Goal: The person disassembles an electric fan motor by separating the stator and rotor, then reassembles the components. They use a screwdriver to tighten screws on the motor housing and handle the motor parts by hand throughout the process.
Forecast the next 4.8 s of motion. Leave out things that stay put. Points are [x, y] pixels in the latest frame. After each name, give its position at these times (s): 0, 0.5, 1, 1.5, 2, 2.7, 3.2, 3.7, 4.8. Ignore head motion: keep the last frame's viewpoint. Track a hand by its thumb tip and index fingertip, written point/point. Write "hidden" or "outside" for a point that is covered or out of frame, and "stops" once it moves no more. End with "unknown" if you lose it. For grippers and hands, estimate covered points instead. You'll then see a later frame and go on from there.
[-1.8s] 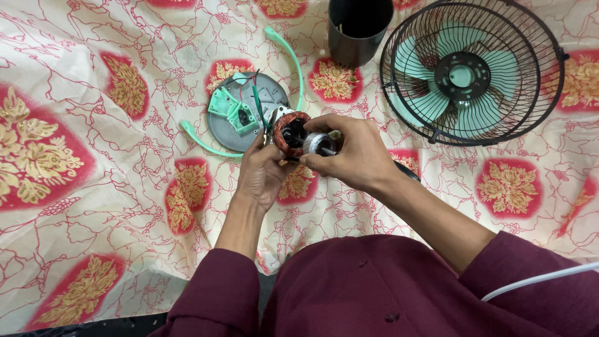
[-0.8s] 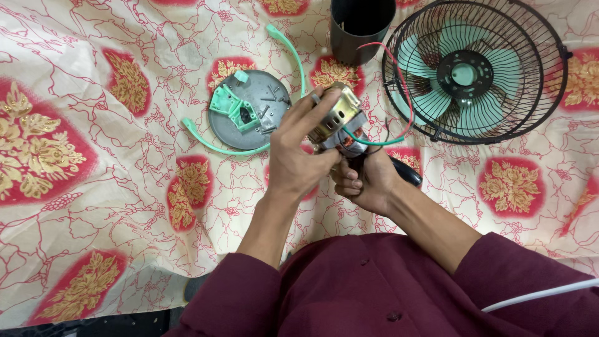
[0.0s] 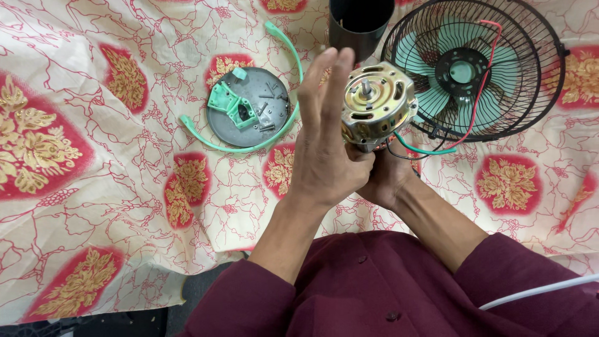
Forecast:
copper-wound motor stator with housing and wires: [376, 106] [332, 104] [313, 125] [322, 124] [324, 108] [329, 109] [313, 121] [324, 110] [342, 121]
silver rotor with steel shaft: [366, 91] [363, 122] [330, 112] [342, 119] [349, 114] [349, 117] [325, 119] [335, 108] [322, 98]
left hand: [372, 137]/[348, 64] [338, 133]/[315, 69] [300, 140]/[311, 122] [319, 143]/[310, 110] [325, 127]/[309, 83] [335, 129]/[319, 86] [301, 132]/[306, 111] [309, 123]/[316, 104] [358, 125]/[331, 90]
right hand: [380, 118]/[343, 121] [384, 98]/[352, 134] [325, 132]/[332, 93] [336, 111]/[374, 132] [359, 127]/[364, 116] [355, 116]/[356, 142] [334, 133]/[336, 114] [343, 110]/[345, 98] [351, 136]/[349, 133]

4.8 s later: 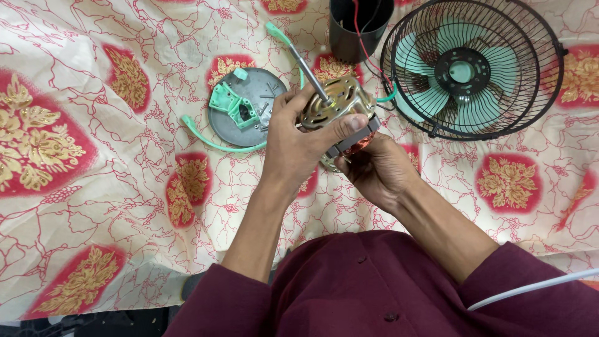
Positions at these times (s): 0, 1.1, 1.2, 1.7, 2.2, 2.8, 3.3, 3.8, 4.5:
copper-wound motor stator with housing and wires: [343, 119] [350, 115] [351, 117] [314, 107] [320, 106] [324, 103] [323, 99] [330, 101] [328, 104]
silver rotor with steel shaft: [323, 95] [329, 91] [325, 88] [336, 109] [341, 112] [345, 112] [343, 109] hidden hidden
left hand: [359, 122]/[332, 88] [372, 116]/[346, 82] [361, 110]/[343, 87] [276, 86]/[305, 85] [283, 94]/[330, 82] [289, 96]/[327, 82] [285, 95]/[321, 82] [287, 90]/[322, 82] [299, 94]/[332, 94]
right hand: [352, 134]/[350, 131] [358, 125]/[353, 121] [355, 128]/[354, 125] [327, 130]/[352, 88] [307, 146]/[342, 74] [309, 143]/[349, 71] [308, 133]/[345, 75] [313, 138]/[353, 69] [315, 141]/[346, 80]

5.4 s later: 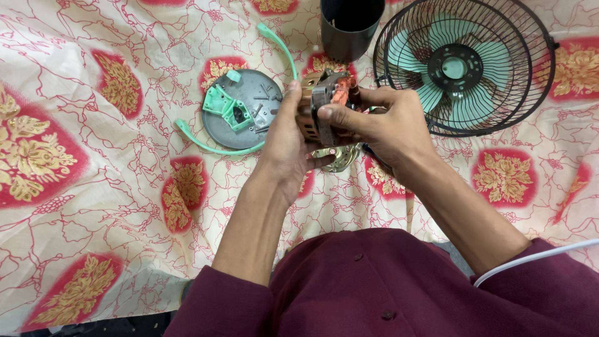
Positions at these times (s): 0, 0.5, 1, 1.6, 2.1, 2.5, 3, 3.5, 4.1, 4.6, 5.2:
copper-wound motor stator with housing and wires: [326, 110] [331, 109] [327, 110] [325, 107] [325, 106] [330, 99] [325, 109] [310, 125] [314, 125] [324, 134] [320, 123]
silver rotor with steel shaft: hidden [352, 106] [349, 110] [348, 108] [348, 105] [356, 100] [344, 110] [308, 124] [313, 124] [323, 134] [319, 123]
left hand: [292, 84]/[337, 100] [288, 94]/[328, 103] [289, 98]/[330, 108] [282, 98]/[326, 99] [284, 98]/[331, 99] [293, 91]/[332, 104] [291, 102]/[327, 97] [282, 117]/[322, 113] [282, 115]/[336, 118] [317, 132]/[313, 122] [309, 127]/[311, 116]
right hand: [329, 114]/[335, 109] [330, 129]/[352, 91] [326, 137]/[349, 90] [330, 126]/[341, 88] [326, 140]/[346, 85] [333, 138]/[347, 78] [327, 150]/[340, 88] [335, 109]/[322, 129] [342, 117]/[330, 130] [345, 124]/[332, 129] [340, 123]/[334, 119]

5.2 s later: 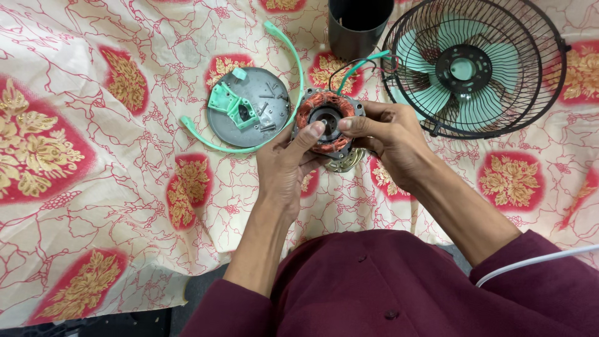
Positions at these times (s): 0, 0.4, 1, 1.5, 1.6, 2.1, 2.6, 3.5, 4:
copper-wound motor stator with housing and wires: [327, 124] [316, 102] [312, 105] [334, 124] [333, 128] [314, 161] [290, 147] [307, 140] [306, 140]
silver rotor with steel shaft: [326, 124] [314, 102] [312, 105] [334, 124] [335, 126] [315, 161] [298, 148] hidden hidden
brass-colored vented motor end cover: [344, 157] [344, 157] [344, 157] [344, 157] [344, 157] [344, 157] [338, 147] [334, 137] [332, 137]
left hand: [316, 127]/[318, 116] [304, 114]/[312, 114] [304, 115]/[305, 112] [305, 134]/[288, 114] [291, 135]/[277, 128] [303, 150]/[318, 142] [287, 143]/[280, 125] [304, 131]/[301, 115] [307, 133]/[301, 117]
right hand: [347, 124]/[341, 120] [363, 131]/[347, 79] [359, 92]/[340, 109] [357, 133]/[344, 136] [355, 134]/[342, 138] [332, 181]/[343, 163] [332, 168]/[360, 129] [324, 172]/[333, 110] [314, 175]/[330, 109]

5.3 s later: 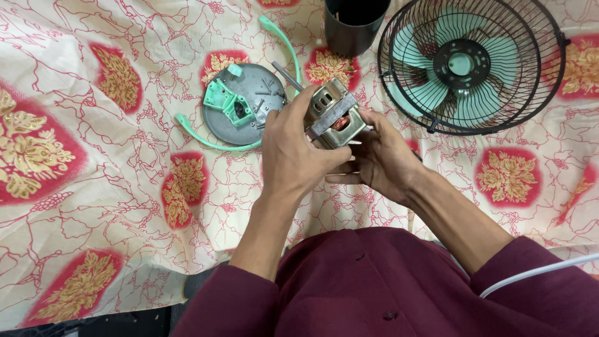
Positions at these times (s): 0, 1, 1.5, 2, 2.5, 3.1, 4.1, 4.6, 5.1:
copper-wound motor stator with housing and wires: [331, 113] [341, 113] [325, 113] [328, 108] [330, 109] [329, 108] [331, 110] [369, 101] [361, 108]
silver rotor with steel shaft: [292, 81] [332, 71] hidden hidden hidden hidden [292, 122] [327, 113] [320, 118]
brass-colored vented motor end cover: [343, 129] [342, 131] [343, 130] [349, 111] [348, 109] [354, 111] [362, 102] [396, 98] [386, 103]
left hand: [343, 154]/[314, 86] [332, 165]/[304, 72] [339, 141]/[322, 92] [324, 120]/[309, 82] [331, 128]/[318, 92] [336, 129]/[325, 86] [272, 108]/[292, 103] [314, 110]/[311, 116] [309, 111]/[317, 127]
right hand: [363, 112]/[327, 136] [339, 163]/[353, 93] [354, 153]/[337, 115] [351, 127]/[347, 108] [354, 122]/[349, 110] [357, 130]/[347, 106] [381, 107]/[341, 108] [413, 98]/[337, 118] [404, 103]/[340, 115]

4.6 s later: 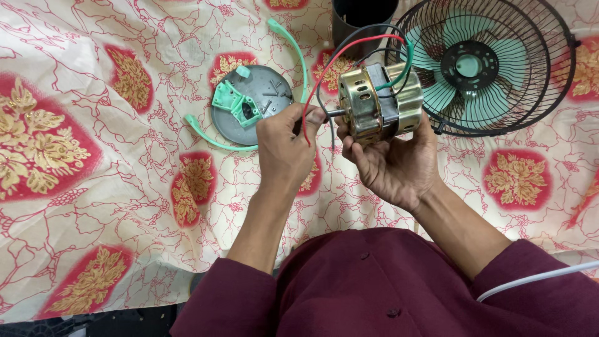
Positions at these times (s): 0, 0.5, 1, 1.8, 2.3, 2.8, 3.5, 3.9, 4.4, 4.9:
copper-wound motor stator with housing and wires: [376, 101] [368, 108] [336, 109] [333, 125] [322, 122] [322, 125] [331, 116] [329, 129] [326, 135] [333, 137]
silver rotor with steel shaft: [334, 113] [327, 118] [331, 118] [336, 118] [323, 120] [329, 122] [344, 110] [344, 125] [345, 129] [352, 132]
brass-colored vented motor end cover: [404, 97] [394, 103] [364, 104] [404, 78] [358, 161] [361, 167] stops
left hand: [321, 110]/[319, 116] [317, 112]/[324, 127] [335, 137]/[328, 103] [306, 142]/[324, 128] [289, 150]/[315, 129] [295, 146]/[321, 114] [300, 133]/[325, 121] [332, 149]/[339, 119] [342, 159]/[338, 119] [349, 169]/[335, 124]
right hand: [420, 99]/[344, 118] [411, 103]/[348, 115] [381, 102]/[339, 130] [412, 79]/[392, 67] [352, 187]/[362, 131] [338, 129]/[332, 107] [355, 107]/[352, 93] [349, 126]/[348, 113] [352, 136]/[354, 131] [359, 136]/[359, 138]

